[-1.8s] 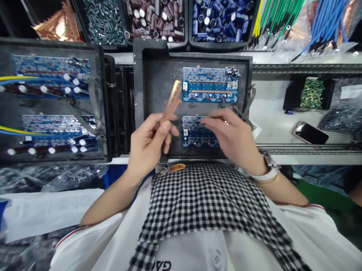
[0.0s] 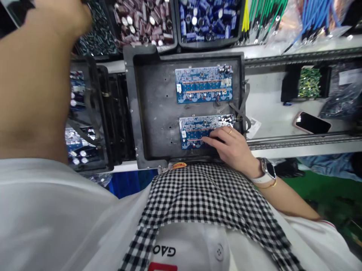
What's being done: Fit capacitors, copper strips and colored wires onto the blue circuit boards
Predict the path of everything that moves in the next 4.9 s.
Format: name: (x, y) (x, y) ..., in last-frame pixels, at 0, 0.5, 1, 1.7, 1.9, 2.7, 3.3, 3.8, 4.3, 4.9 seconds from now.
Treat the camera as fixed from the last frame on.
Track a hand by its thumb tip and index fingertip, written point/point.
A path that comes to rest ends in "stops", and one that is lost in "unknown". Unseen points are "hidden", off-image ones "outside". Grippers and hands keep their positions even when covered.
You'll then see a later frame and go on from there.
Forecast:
handful of brown capacitors: hidden hidden hidden hidden outside (170, 137) (178, 141) (178, 137) (171, 143) (167, 142)
brown capacitor: hidden hidden hidden hidden hidden hidden hidden (204, 98) (194, 97) hidden
right hand: (217, 145)/(202, 141) (215, 91)/(205, 93) (212, 92)/(206, 95) (211, 91)/(203, 97) (210, 92)/(203, 95) (217, 100)/(210, 102) (210, 96)/(207, 98) (205, 107)/(197, 98) (196, 97)/(193, 96) (192, 104)/(188, 100)

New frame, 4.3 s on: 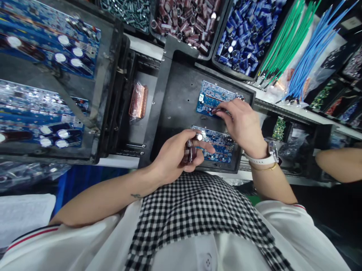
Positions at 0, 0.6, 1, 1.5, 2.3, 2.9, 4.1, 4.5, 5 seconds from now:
handful of brown capacitors: (192, 149) (186, 146) (187, 147) (187, 142) (204, 188) (195, 194) hidden hidden hidden
brown capacitor: hidden (196, 132) (203, 107) stops
brown capacitor: hidden hidden hidden hidden hidden hidden (182, 155) (191, 157) (191, 156)
left hand: (199, 132)/(202, 137) (195, 129)/(196, 128) (191, 129)/(197, 124) (189, 127)/(195, 128) (209, 181)/(216, 186) (203, 176)/(206, 192) (194, 196)/(198, 201) (192, 196)/(196, 204) (192, 197)/(196, 205)
right hand: (219, 112)/(214, 110) (214, 117)/(210, 111) (206, 109)/(201, 108) (200, 111)/(196, 109) (220, 164)/(217, 159) (209, 185)/(202, 179) (190, 167)/(181, 159) (195, 162)/(193, 158) (193, 160)/(192, 156)

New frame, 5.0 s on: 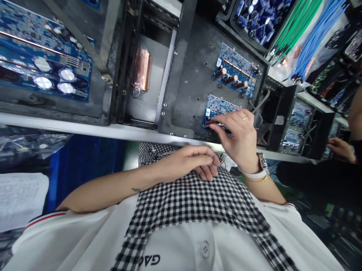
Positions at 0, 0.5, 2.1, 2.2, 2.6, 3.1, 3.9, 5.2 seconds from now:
handful of blue capacitors: hidden hidden outside outside (275, 64) (248, 105) (245, 109) (255, 98)
left hand: (215, 159)/(220, 167) (287, 18)/(285, 19) outside unknown
right hand: (213, 126)/(211, 122) (269, 60)/(267, 53) (254, 85)/(247, 83) (254, 85)/(247, 83) (321, 59)/(324, 38) (261, 86)/(257, 85) (260, 85)/(255, 89) (263, 86)/(260, 80)

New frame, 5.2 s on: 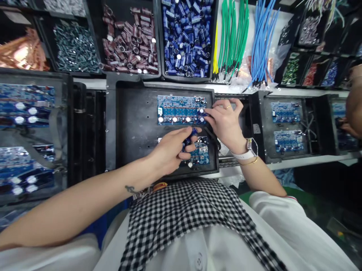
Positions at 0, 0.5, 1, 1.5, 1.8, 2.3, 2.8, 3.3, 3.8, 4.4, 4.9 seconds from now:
handful of blue capacitors: hidden hidden hidden (180, 64) (182, 137) (191, 169) (194, 194) (191, 189) (190, 188) (192, 192) (192, 188)
blue capacitor: (197, 130) (208, 120) (207, 117) stops
blue capacitor: hidden hidden hidden hidden hidden (211, 155) (206, 149) (202, 149) stops
blue capacitor: hidden hidden hidden hidden hidden hidden (204, 184) (201, 177) (200, 175) (202, 162) (201, 162)
left hand: (194, 128)/(199, 132) (199, 72)/(195, 54) (194, 51)/(194, 45) (177, 56)/(180, 66) (186, 128)/(183, 135) (197, 160)/(196, 168) (200, 182)/(201, 191) (197, 179)/(200, 184) (196, 176)/(198, 180) (196, 176)/(204, 180) (205, 187)/(202, 192)
right hand: (207, 117)/(203, 112) (213, 123)/(213, 120) (209, 120)/(212, 119) (208, 120)/(211, 118) (207, 122)/(207, 122) (211, 169)/(202, 163) (206, 157)/(204, 151) (203, 156)/(205, 151) (202, 158)/(204, 151) (209, 170)/(203, 164) (207, 177)/(200, 166)

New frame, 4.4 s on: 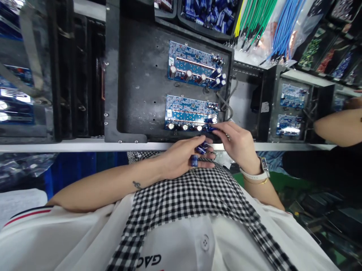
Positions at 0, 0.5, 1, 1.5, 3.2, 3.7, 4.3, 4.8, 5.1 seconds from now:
handful of blue capacitors: (199, 153) (201, 147) (202, 151) (204, 150) (83, 118) (103, 116) (102, 112) hidden hidden
left hand: (205, 138)/(213, 142) (215, 146)/(211, 151) (210, 142)/(216, 148) (214, 143)/(215, 144) (105, 104)/(114, 95) (120, 103)/(126, 96) (121, 101)/(119, 90) (124, 91)/(108, 88) (113, 64)/(103, 50)
right hand: (218, 134)/(212, 128) (216, 140)/(209, 128) (223, 125)/(217, 123) (222, 125)/(219, 124) (222, 133)/(222, 130) (224, 132)/(223, 131) (219, 137)/(216, 134) (227, 120)/(227, 116) (229, 121)/(228, 117)

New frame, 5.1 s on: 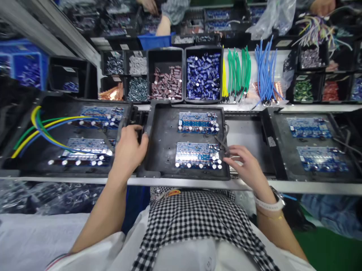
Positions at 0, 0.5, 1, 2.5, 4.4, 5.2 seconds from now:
yellow wire: hidden hidden (230, 79) (284, 56) (187, 98) (184, 102)
green wire: hidden hidden hidden (293, 57) (182, 107) (177, 112)
blue wire: hidden hidden hidden hidden (180, 82) (171, 84)
left hand: (149, 133)/(146, 127) (202, 80)/(202, 72) (218, 86)/(218, 86) (224, 90)/(224, 94) (163, 112)/(168, 114) (165, 117)/(170, 116)
right hand: (227, 158)/(228, 154) (235, 94)/(233, 94) (235, 88)/(236, 85) (275, 76)/(278, 75) (195, 112)/(194, 111) (190, 112)/(188, 110)

